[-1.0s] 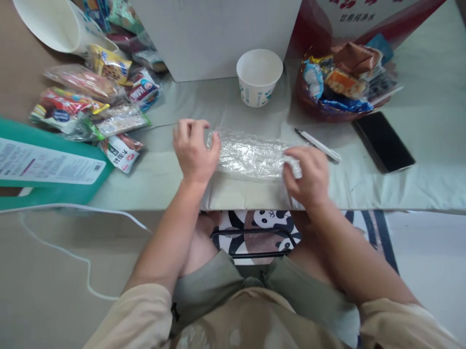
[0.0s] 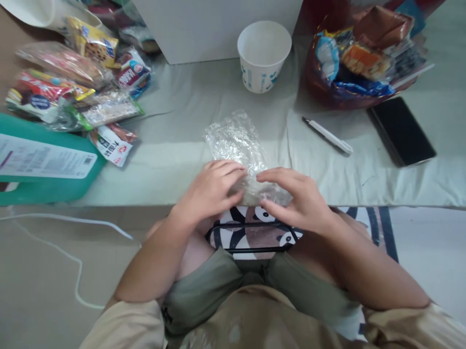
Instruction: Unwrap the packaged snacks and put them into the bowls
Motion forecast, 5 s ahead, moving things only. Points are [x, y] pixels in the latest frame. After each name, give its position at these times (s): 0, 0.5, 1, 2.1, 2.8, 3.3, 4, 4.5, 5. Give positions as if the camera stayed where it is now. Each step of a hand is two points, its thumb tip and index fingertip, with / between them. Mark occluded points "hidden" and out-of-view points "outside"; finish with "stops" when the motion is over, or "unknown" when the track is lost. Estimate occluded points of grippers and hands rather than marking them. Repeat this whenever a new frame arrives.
clear plastic wrap: [237, 153] [254, 159] [260, 156] [262, 137] [258, 158] [265, 156] [245, 156] hidden hidden
left hand: [243, 190]/[249, 178] [248, 168]/[248, 166] [237, 157]/[233, 146] [249, 161]/[250, 165] [247, 158]/[251, 139] [252, 157]/[250, 150] [222, 135]/[238, 139] [221, 124]/[218, 118] [227, 137]/[224, 139]
right hand: [267, 197]/[259, 180] [264, 176]/[264, 172] [275, 159]/[291, 129] [275, 161]/[270, 157] [271, 162]/[269, 137] [260, 168]/[267, 161] [234, 140]/[240, 149] [260, 52]/[250, 46] [177, 30]/[181, 30]

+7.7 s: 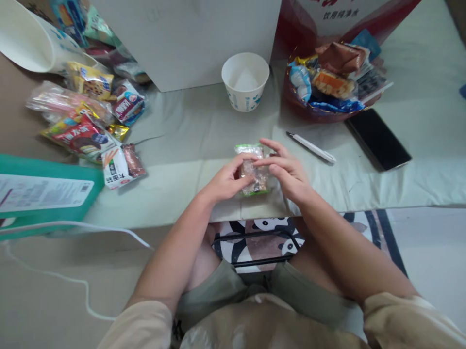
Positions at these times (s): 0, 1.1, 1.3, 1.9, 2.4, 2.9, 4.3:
green-edged biscuit stick packet: [252, 170] [240, 147] [239, 149] [221, 142] [252, 162] [253, 168] [243, 164]
clear plastic wrap: [252, 170] [240, 147] [240, 149] [221, 142] [252, 163] [253, 168] [244, 190]
white utility knife: [312, 147] [261, 146] [253, 150] [251, 159] [292, 140] [310, 143] [310, 143]
left hand: [254, 177]/[257, 161] [247, 151]/[234, 147] [247, 154]/[235, 151] [219, 139]/[213, 142] [233, 150]/[219, 140] [223, 163]/[231, 154] [221, 171]/[217, 159]
right hand: [268, 165]/[256, 164] [259, 154]/[253, 156] [253, 158]/[255, 158] [256, 167]/[259, 171] [296, 147]/[297, 141] [285, 165]/[277, 166] [255, 176]/[245, 154]

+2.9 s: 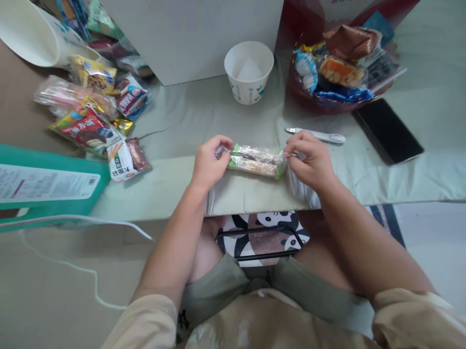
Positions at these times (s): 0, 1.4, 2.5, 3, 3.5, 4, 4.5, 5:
green-edged biscuit stick packet: [256, 161] [245, 157] outside outside [360, 5] [337, 28] stops
clear plastic wrap: [256, 161] [246, 183] [252, 169] [261, 171] [260, 169] [253, 178] [245, 173] [253, 169]
white utility knife: [317, 136] [317, 136] [317, 136] [317, 136] [317, 136] [306, 131] [303, 131] [303, 131]
left hand: [225, 156]/[233, 147] [224, 164]/[219, 152] [213, 133]/[211, 137] [220, 132]/[217, 138] [219, 130]/[217, 137] [221, 144]/[220, 141] [199, 143]/[190, 131] [198, 120]/[198, 136]
right hand: [289, 157]/[281, 158] [258, 169]/[247, 147] [404, 31]/outside [372, 10]/[384, 11] unknown

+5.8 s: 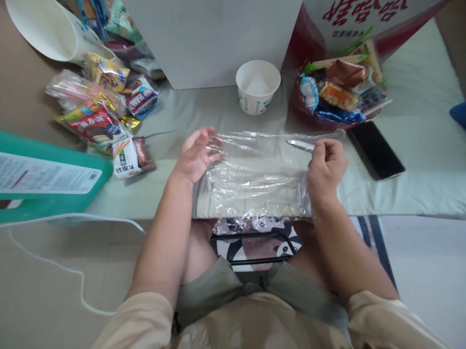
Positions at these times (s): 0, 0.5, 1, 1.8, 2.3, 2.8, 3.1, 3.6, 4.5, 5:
clear plastic wrap: [258, 177] [248, 164] [255, 163] [261, 169] [257, 163] [252, 164] [244, 162] [237, 171] [257, 172] [259, 177]
left hand: [211, 131]/[214, 137] [214, 131]/[204, 133] [222, 139]/[215, 140] [219, 146]/[214, 145] [205, 126]/[205, 141] [207, 146]/[202, 150] [204, 149]/[198, 156] [182, 135]/[196, 146] [244, 156]/[235, 148] [259, 164]/[254, 161]
right hand: [320, 140]/[314, 146] [284, 161]/[287, 151] [292, 153]/[300, 150] [312, 156]/[318, 161] [310, 153]/[308, 149] [300, 171]/[296, 157] [273, 175]/[270, 179] [257, 204]/[249, 188] [264, 174]/[266, 157] [262, 174]/[272, 174]

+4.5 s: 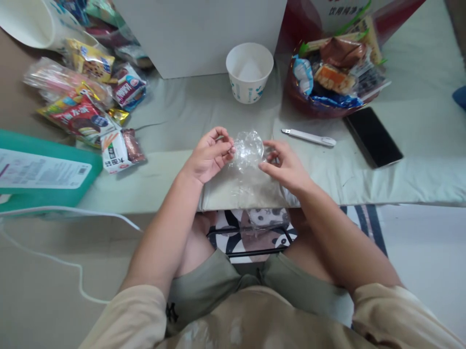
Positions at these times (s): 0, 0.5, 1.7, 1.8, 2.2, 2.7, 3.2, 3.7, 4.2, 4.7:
clear plastic wrap: [249, 163] [250, 168] [258, 165] [257, 165] [257, 164] [265, 179] [256, 176] [258, 154] [256, 169] [262, 142]
left hand: [234, 146]/[225, 138] [250, 154]/[246, 151] [254, 159]/[254, 156] [253, 160]/[252, 160] [257, 157]/[253, 153] [247, 161]/[249, 160] [236, 158]/[242, 168] [254, 159]/[250, 156] [239, 150]/[239, 155] [230, 139]/[225, 134]
right hand: [256, 165]/[259, 148] [253, 164]/[264, 164] [264, 156]/[266, 159] [269, 150]/[269, 152] [265, 158]/[267, 138] [276, 154]/[280, 160] [270, 150]/[270, 141] [263, 162]/[266, 155] [281, 158]/[276, 161] [272, 148]/[280, 150]

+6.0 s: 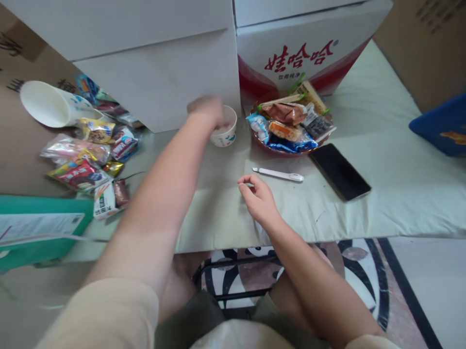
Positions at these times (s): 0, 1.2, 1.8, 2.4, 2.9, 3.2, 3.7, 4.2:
white utility knife: [279, 174] [279, 174] [268, 177] [227, 205] [237, 209] [258, 194] [272, 197] [272, 197]
white and brown snack packet: [111, 198] [194, 205] [211, 192] [215, 199] [214, 201] [208, 196] [211, 203] [215, 204]
left hand: [224, 121]/[220, 116] [180, 206]/[198, 196] [211, 198]/[204, 175] [214, 216]/[215, 179] [212, 215]/[215, 182] [202, 204]/[198, 178] [189, 191]/[187, 192] [183, 191]/[178, 187]
right hand: [238, 184]/[238, 186] [238, 193]/[239, 189] [269, 181]/[268, 176] [228, 206]/[222, 200] [245, 207]/[239, 203] [264, 193]/[262, 190] [240, 205]/[231, 191] [244, 199]/[235, 200]

